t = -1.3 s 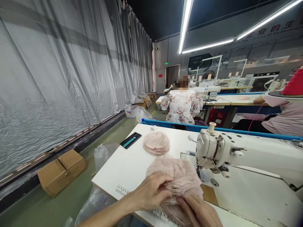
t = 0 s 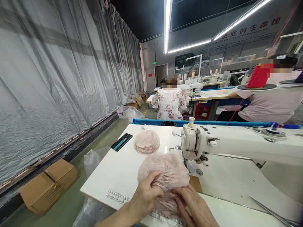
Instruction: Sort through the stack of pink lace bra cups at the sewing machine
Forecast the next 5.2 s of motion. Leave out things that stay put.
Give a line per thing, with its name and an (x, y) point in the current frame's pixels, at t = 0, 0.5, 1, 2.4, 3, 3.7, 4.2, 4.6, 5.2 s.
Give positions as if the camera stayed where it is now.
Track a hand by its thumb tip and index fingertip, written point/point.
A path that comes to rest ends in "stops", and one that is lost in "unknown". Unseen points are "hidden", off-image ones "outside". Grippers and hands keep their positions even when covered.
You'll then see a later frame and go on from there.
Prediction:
left hand: (157, 188)/(166, 196) (163, 193)/(173, 191) (157, 183)/(166, 188) (159, 202)/(173, 194) (158, 182)/(163, 191) (160, 194)/(174, 197) (168, 186)/(164, 191) (157, 184)/(162, 191) (159, 195)/(169, 192)
right hand: (179, 196)/(172, 195) (180, 195)/(174, 193) (178, 204)/(170, 203) (178, 198)/(171, 199) (175, 212)/(176, 210) (184, 202)/(181, 209) (187, 194)/(179, 193) (175, 200)/(172, 203) (177, 191)/(170, 188)

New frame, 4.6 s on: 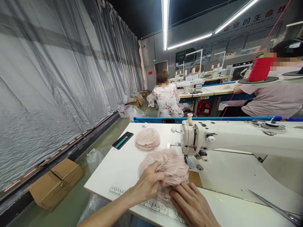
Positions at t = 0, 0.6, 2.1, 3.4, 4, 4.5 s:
left hand: (157, 179)/(161, 186) (159, 190)/(168, 186) (164, 182)/(161, 182) (159, 174)/(165, 174) (157, 182)/(170, 185) (163, 171)/(160, 174)
right hand: (174, 194)/(171, 197) (176, 186)/(169, 183) (176, 186)/(175, 194) (179, 191)/(177, 191) (183, 192)/(179, 197) (173, 182)/(170, 182)

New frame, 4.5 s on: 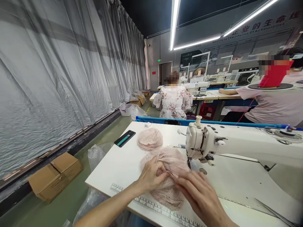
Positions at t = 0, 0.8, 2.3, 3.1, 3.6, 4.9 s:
left hand: (167, 172)/(163, 175) (168, 175)/(166, 176) (169, 181)/(165, 178) (158, 180)/(164, 189) (159, 181)/(170, 187) (167, 181)/(165, 184)
right hand: (179, 184)/(175, 183) (180, 183)/(175, 186) (180, 187)/(177, 192) (180, 197)/(175, 201) (181, 193)/(177, 198) (176, 197)/(170, 200)

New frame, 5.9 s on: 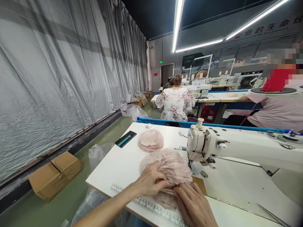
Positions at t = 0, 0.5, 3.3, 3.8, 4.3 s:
large stack of pink lace bra cups: (167, 173) (165, 171) (160, 170) hidden hidden
small stack of pink lace bra cups: (151, 140) (151, 140) (145, 135) (165, 174) (169, 179)
left hand: (168, 187)/(164, 187) (162, 179)/(166, 179) (146, 123)/(146, 124) (163, 173)/(158, 151) (167, 171)/(163, 164)
right hand: (178, 191)/(175, 195) (172, 200)/(168, 202) (146, 130)/(149, 124) (181, 180)/(181, 164) (191, 179)/(187, 168)

